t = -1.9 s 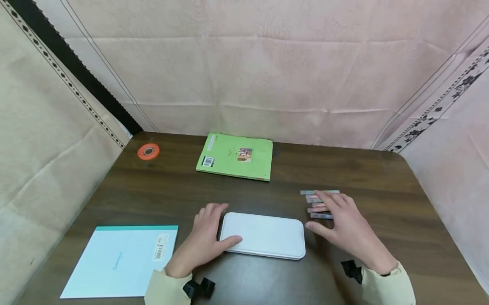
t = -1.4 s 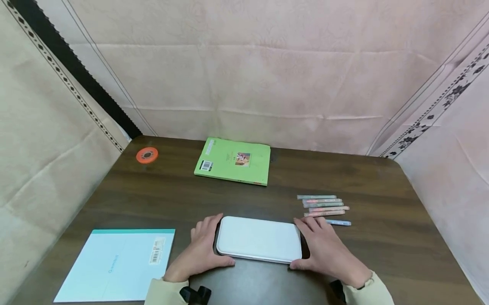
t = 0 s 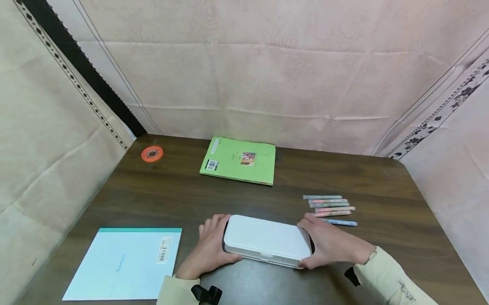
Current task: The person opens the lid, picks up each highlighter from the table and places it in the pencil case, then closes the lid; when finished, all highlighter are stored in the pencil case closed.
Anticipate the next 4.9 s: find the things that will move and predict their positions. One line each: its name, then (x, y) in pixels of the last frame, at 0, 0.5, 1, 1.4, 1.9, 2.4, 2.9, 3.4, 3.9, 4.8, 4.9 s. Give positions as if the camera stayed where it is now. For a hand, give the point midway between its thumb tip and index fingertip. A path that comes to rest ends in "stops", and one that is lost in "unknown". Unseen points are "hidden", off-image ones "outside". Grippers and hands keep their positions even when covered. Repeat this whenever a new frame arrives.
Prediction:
white pencil case: (267, 241) (266, 240) (268, 227) stops
pale teal highlighter: (322, 197) (322, 197) (322, 197) (322, 197) (322, 197) (322, 197) (322, 197) (322, 196) (321, 194) (326, 180) (322, 180)
right hand: (297, 249) (306, 227) (306, 200) (302, 196) (307, 197) (333, 188) (336, 194) (334, 196) (335, 197) (343, 185) (340, 185)

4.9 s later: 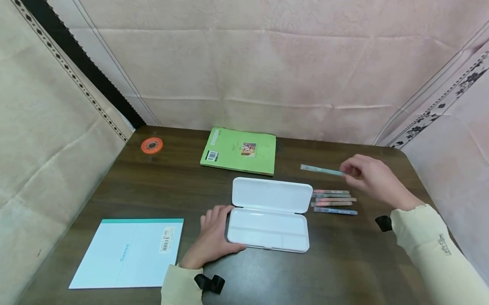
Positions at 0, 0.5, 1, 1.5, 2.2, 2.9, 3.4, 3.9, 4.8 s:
pale teal highlighter: (323, 170) (297, 191) (280, 220) (273, 217) stops
right hand: (342, 176) (312, 194) (293, 220) (290, 221) (300, 211) (339, 183) (346, 185) (343, 190) (341, 189)

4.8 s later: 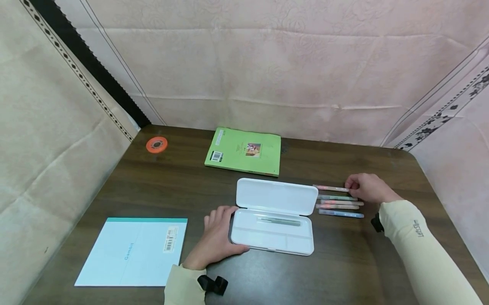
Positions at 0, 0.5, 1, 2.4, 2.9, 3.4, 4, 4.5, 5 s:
pink patterned highlighter: (332, 188) (333, 187) (340, 177) (295, 216) (284, 224) stops
right hand: (347, 191) (348, 192) (356, 184) (311, 220) (301, 227) (302, 223) (324, 211) (345, 209) (357, 212)

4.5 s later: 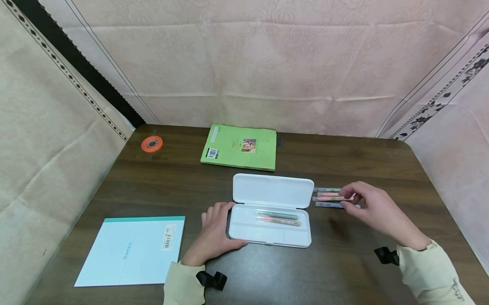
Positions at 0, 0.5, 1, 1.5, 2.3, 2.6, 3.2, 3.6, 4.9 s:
blue highlighter: (335, 205) (335, 205) (337, 206) (338, 207) (346, 202) (349, 197) (335, 198) (315, 204) (278, 224)
right hand: (340, 201) (353, 204) (352, 208) (352, 210) (359, 207) (364, 204) (350, 205) (329, 208) (295, 219)

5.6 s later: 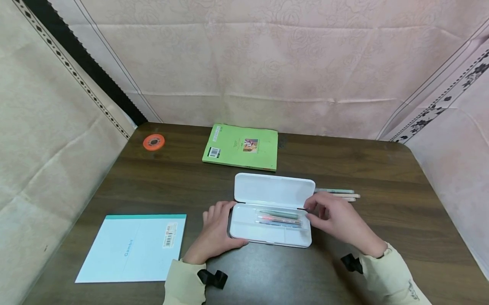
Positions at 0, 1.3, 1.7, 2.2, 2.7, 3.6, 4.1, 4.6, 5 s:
pink and peach highlighter: (333, 199) (333, 199) (333, 199) (333, 199) (333, 203) (339, 196) (335, 188) (309, 201) (281, 218)
right hand: (306, 213) (350, 199) (353, 201) (351, 202) (349, 204) (355, 204) (353, 198) (325, 208) (297, 222)

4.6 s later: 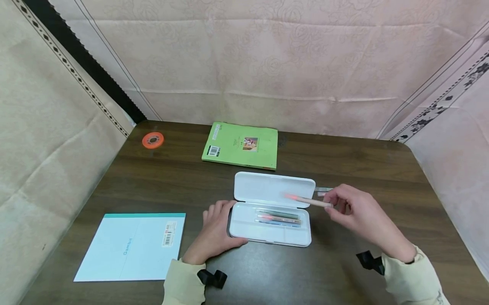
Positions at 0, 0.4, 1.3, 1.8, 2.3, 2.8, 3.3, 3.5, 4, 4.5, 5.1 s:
pink and peach highlighter: (309, 201) (281, 218) (258, 232) stops
right hand: (325, 207) (296, 222) (276, 228) (291, 219) (322, 204) (345, 199) (354, 197) (353, 197) (354, 199) stops

